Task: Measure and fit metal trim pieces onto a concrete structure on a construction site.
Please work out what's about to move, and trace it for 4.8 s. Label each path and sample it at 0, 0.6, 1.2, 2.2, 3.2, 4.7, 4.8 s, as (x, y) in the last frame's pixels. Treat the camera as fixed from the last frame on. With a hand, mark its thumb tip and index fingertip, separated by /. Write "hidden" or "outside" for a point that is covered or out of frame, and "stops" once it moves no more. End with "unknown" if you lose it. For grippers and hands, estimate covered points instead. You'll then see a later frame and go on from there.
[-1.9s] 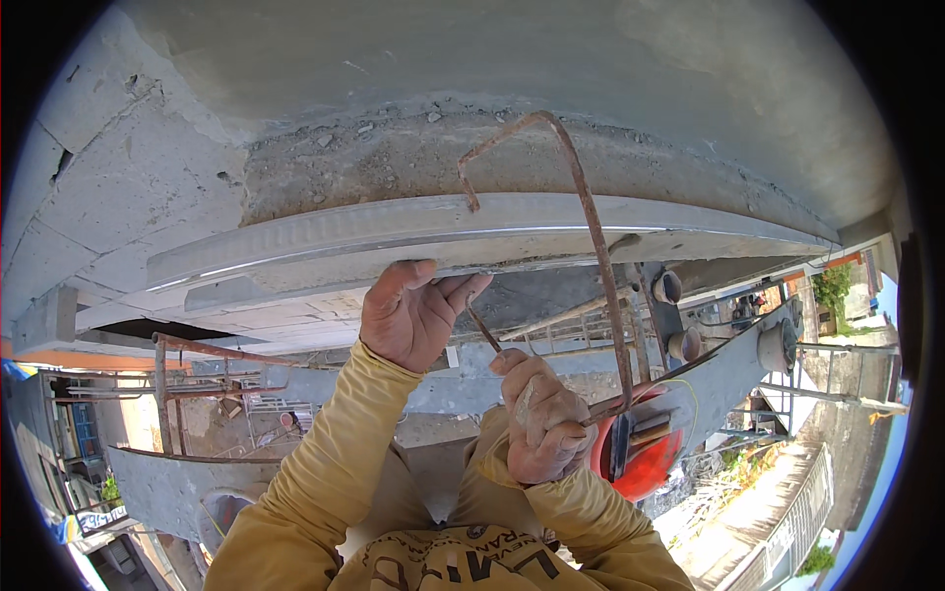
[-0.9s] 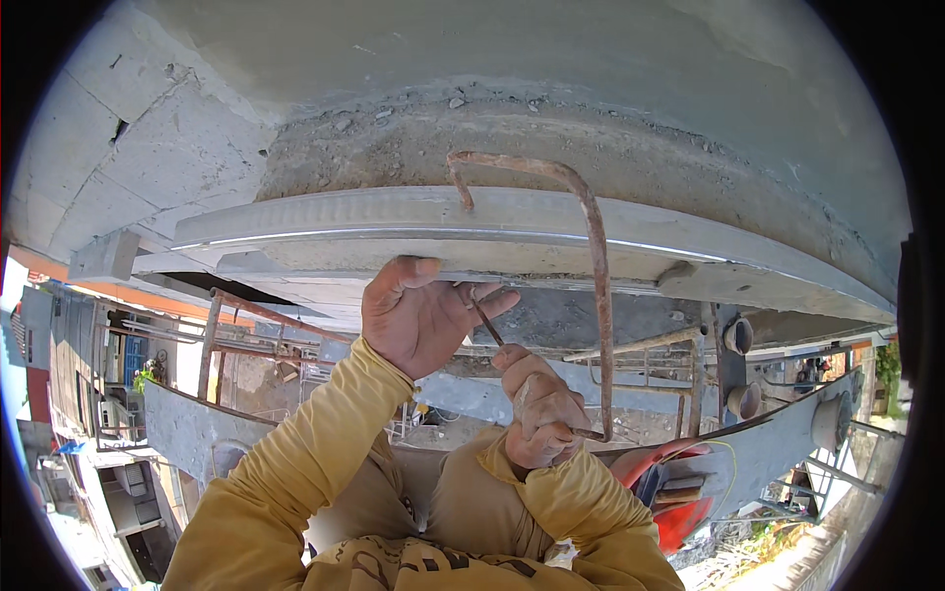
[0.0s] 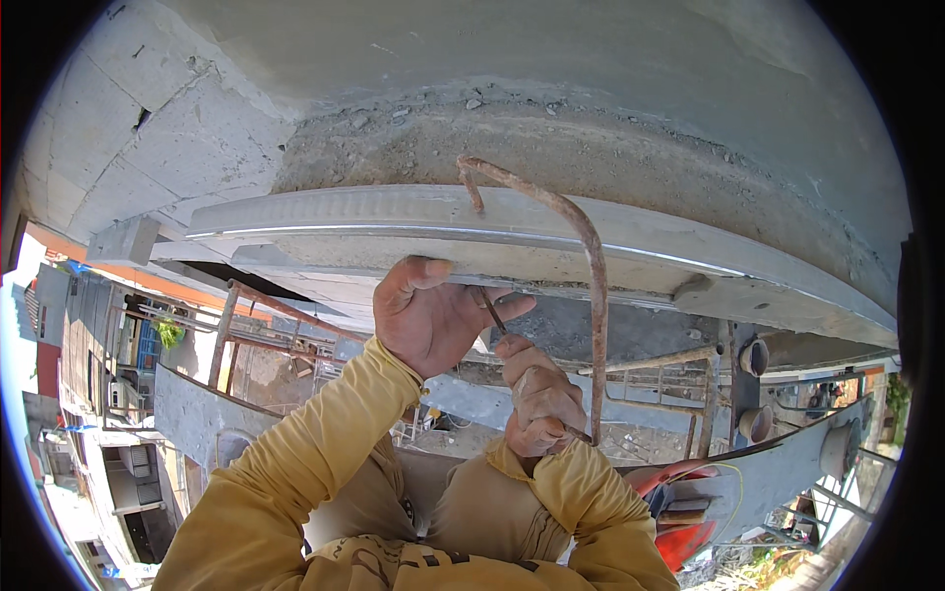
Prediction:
rusty bent rebar clamp: (600, 288) (505, 296) (430, 300) (451, 302) (485, 305) (614, 307) (614, 307)
left hand: (425, 264)/(494, 232) (435, 268)/(498, 233) (419, 258)/(490, 229) (478, 277)/(501, 247) (484, 280)/(499, 287) (489, 285)/(502, 247) (492, 286)/(505, 248)
right hand: (540, 438)/(527, 409) (453, 438)/(469, 421) (410, 431)/(438, 415) (418, 418)/(433, 415) (423, 470)/(436, 404) (541, 297)/(542, 268) (545, 297)/(544, 271)

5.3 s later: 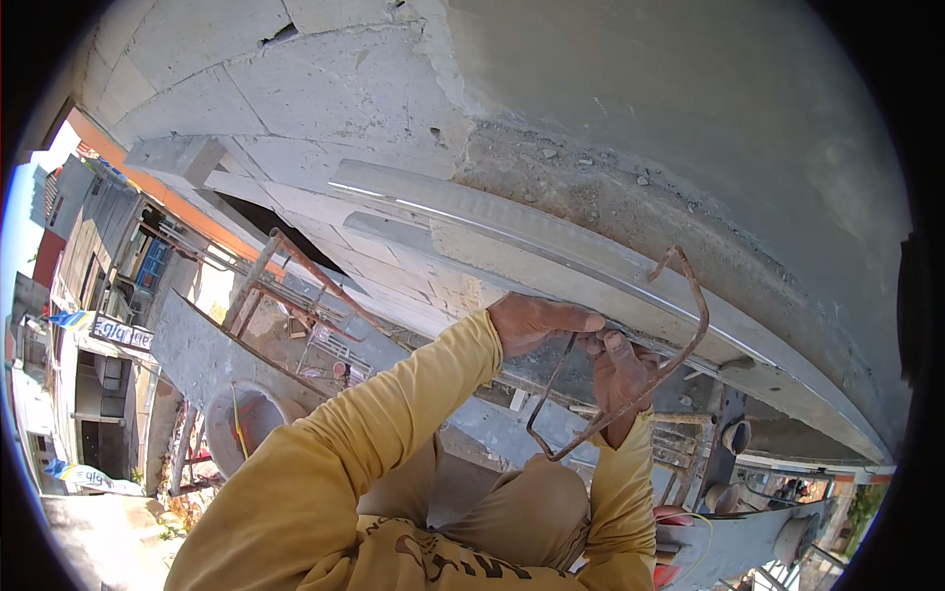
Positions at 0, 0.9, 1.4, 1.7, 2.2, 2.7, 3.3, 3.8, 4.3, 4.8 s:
left hand: (597, 323)/(616, 296) (548, 301)/(559, 260) (531, 303)/(547, 258) (523, 297)/(542, 261) (513, 294)/(534, 258) (513, 288)/(541, 259) (518, 292)/(542, 254) (508, 284)/(531, 252) (508, 283)/(535, 254) unknown
right hand: (614, 334)/(621, 311) (610, 333)/(626, 302) (606, 335)/(619, 304) (602, 337)/(616, 304) (607, 338)/(615, 307) (594, 345)/(602, 318) (601, 339)/(609, 317) (570, 323)/(585, 303) (578, 329)/(582, 319) (582, 336)/(590, 322)

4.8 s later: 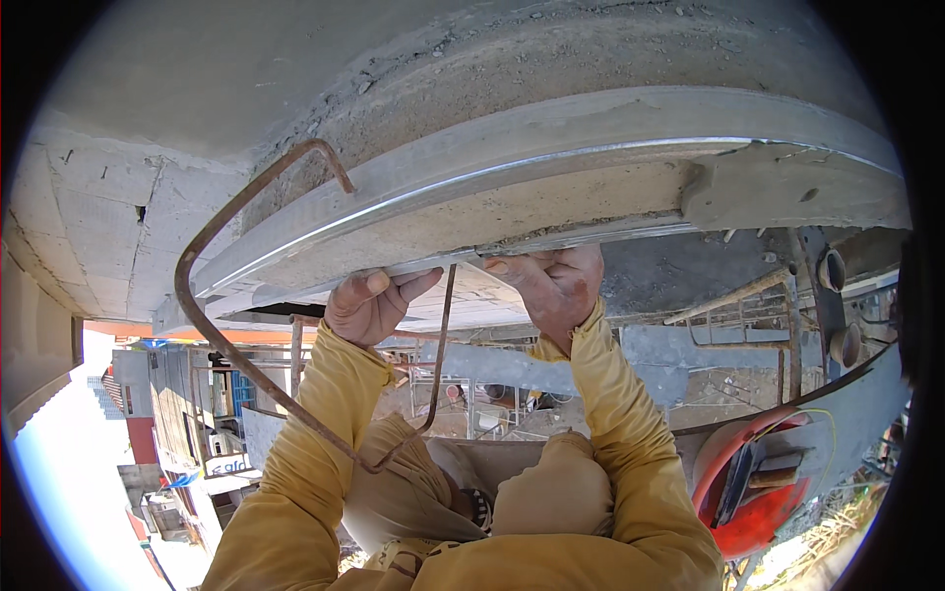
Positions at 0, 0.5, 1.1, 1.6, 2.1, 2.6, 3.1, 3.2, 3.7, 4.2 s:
long metal trim strip: (464, 254) (464, 255) (464, 257) (465, 261) (469, 259) (464, 260) (470, 261) (473, 262) (490, 262) (493, 262)
right hand: (493, 279)/(490, 258) (494, 262)/(496, 242) (495, 279)/(498, 252) (496, 284)/(502, 249) (515, 281)/(526, 216) (517, 274)/(527, 234) (532, 272)/(532, 227) (534, 270)/(535, 228) (539, 267)/(530, 240) (550, 255)/(534, 249)

